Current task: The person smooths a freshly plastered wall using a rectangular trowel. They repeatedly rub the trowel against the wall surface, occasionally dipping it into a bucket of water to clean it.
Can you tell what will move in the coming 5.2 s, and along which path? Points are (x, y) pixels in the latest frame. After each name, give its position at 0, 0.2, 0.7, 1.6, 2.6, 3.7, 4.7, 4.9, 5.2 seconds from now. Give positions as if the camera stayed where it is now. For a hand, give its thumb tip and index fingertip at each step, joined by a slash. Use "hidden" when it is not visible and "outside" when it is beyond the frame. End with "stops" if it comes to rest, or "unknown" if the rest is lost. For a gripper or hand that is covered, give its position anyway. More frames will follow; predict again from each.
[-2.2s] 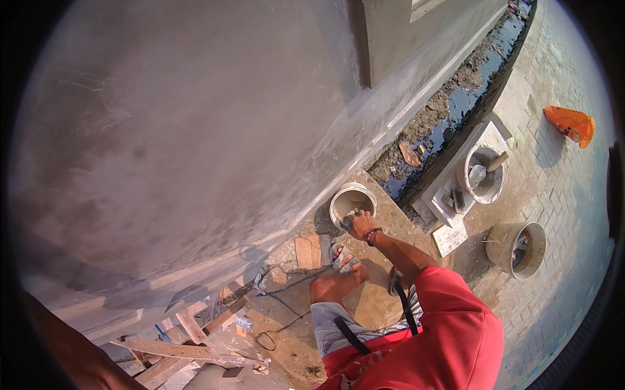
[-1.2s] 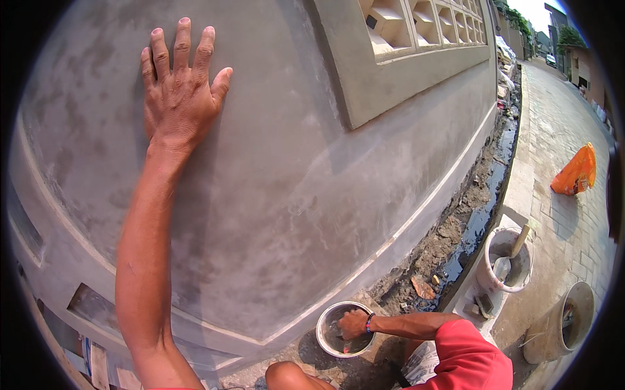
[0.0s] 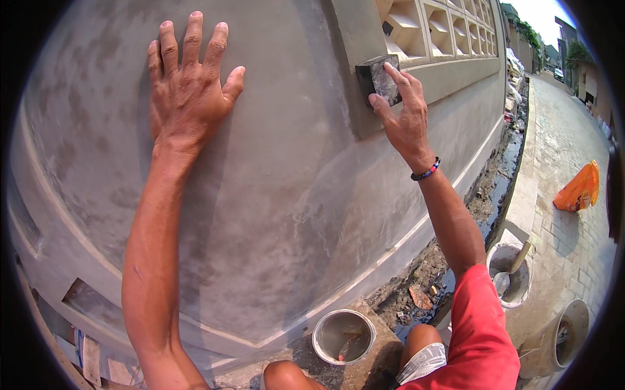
dark rectangular sponge trowel: (379, 81) (372, 43) (372, 73) (376, 76) (378, 42) (361, 35) (433, 87) (362, 117) (429, 94)
right hand: (374, 96)/(388, 63) (367, 56)/(378, 25) (371, 89)/(380, 58) (362, 89)/(373, 58) (366, 63)/(376, 34) (350, 47)/(358, 18) (420, 91)/(435, 78) (364, 127)/(377, 99) (416, 99)/(428, 85)

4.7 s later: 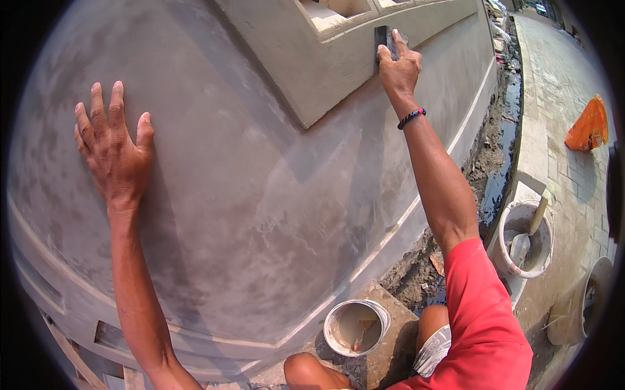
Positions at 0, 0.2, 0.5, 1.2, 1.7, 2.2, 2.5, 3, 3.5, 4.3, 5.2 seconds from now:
dark rectangular sponge trowel: (386, 44) (302, 104) (382, 53) (288, 13) (309, 59) (320, 97) (308, 75) (286, 40) (287, 48) (294, 64) outside
right hand: (371, 53)/(385, 33) (310, 114)/(311, 80) (368, 63)/(379, 43) (272, 25)/outside (305, 77)/(300, 44) (311, 115)/(300, 84) (257, 16)/outside (285, 65)/(274, 30) (284, 72)/(276, 36) (281, 73)/(275, 37) (257, 13)/outside

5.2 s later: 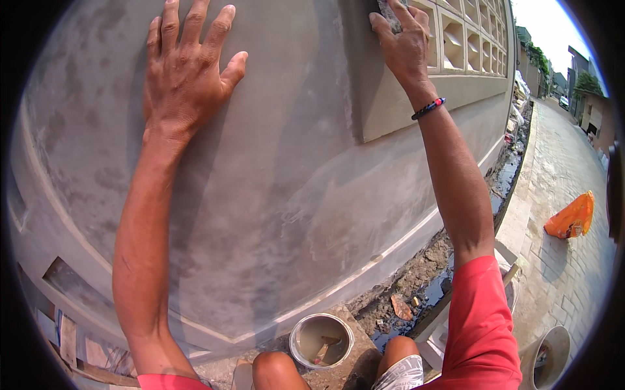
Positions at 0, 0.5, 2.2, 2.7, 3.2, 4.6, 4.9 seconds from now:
dark rectangular sponge trowel: (389, 12) hidden (431, 101) (323, 337) hidden (394, 90) (405, 17)
right hand: (367, 26)/outside outside (417, 109)/(434, 93) (332, 343)/(322, 331) (303, 341)/(305, 337) (384, 100)/(404, 73) (390, 21)/outside

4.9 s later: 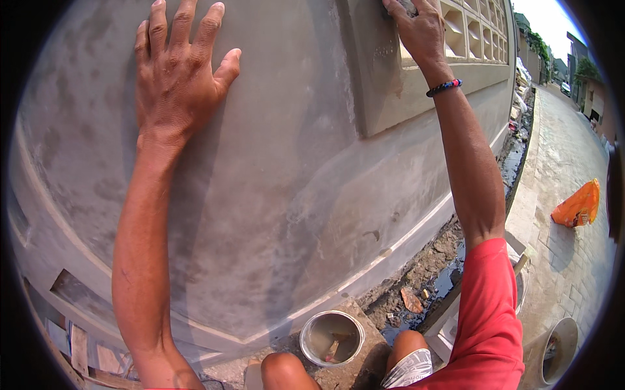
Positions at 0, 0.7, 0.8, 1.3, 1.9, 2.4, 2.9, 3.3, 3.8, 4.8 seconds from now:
dark rectangular sponge trowel: (402, 6) (386, 80) (373, 50) (384, 93) (398, 83) (389, 30) (391, 9) (380, 20) (396, 65) (393, 70)
right hand: (387, 10)/outside (374, 86)/(384, 55) (369, 57)/(379, 25) (372, 106)/(382, 74) (386, 89)/(402, 62) (371, 48)/(390, 21) (377, 11)/outside (371, 35)/(383, 7) (381, 71)/(401, 46) (382, 79)/(400, 53)

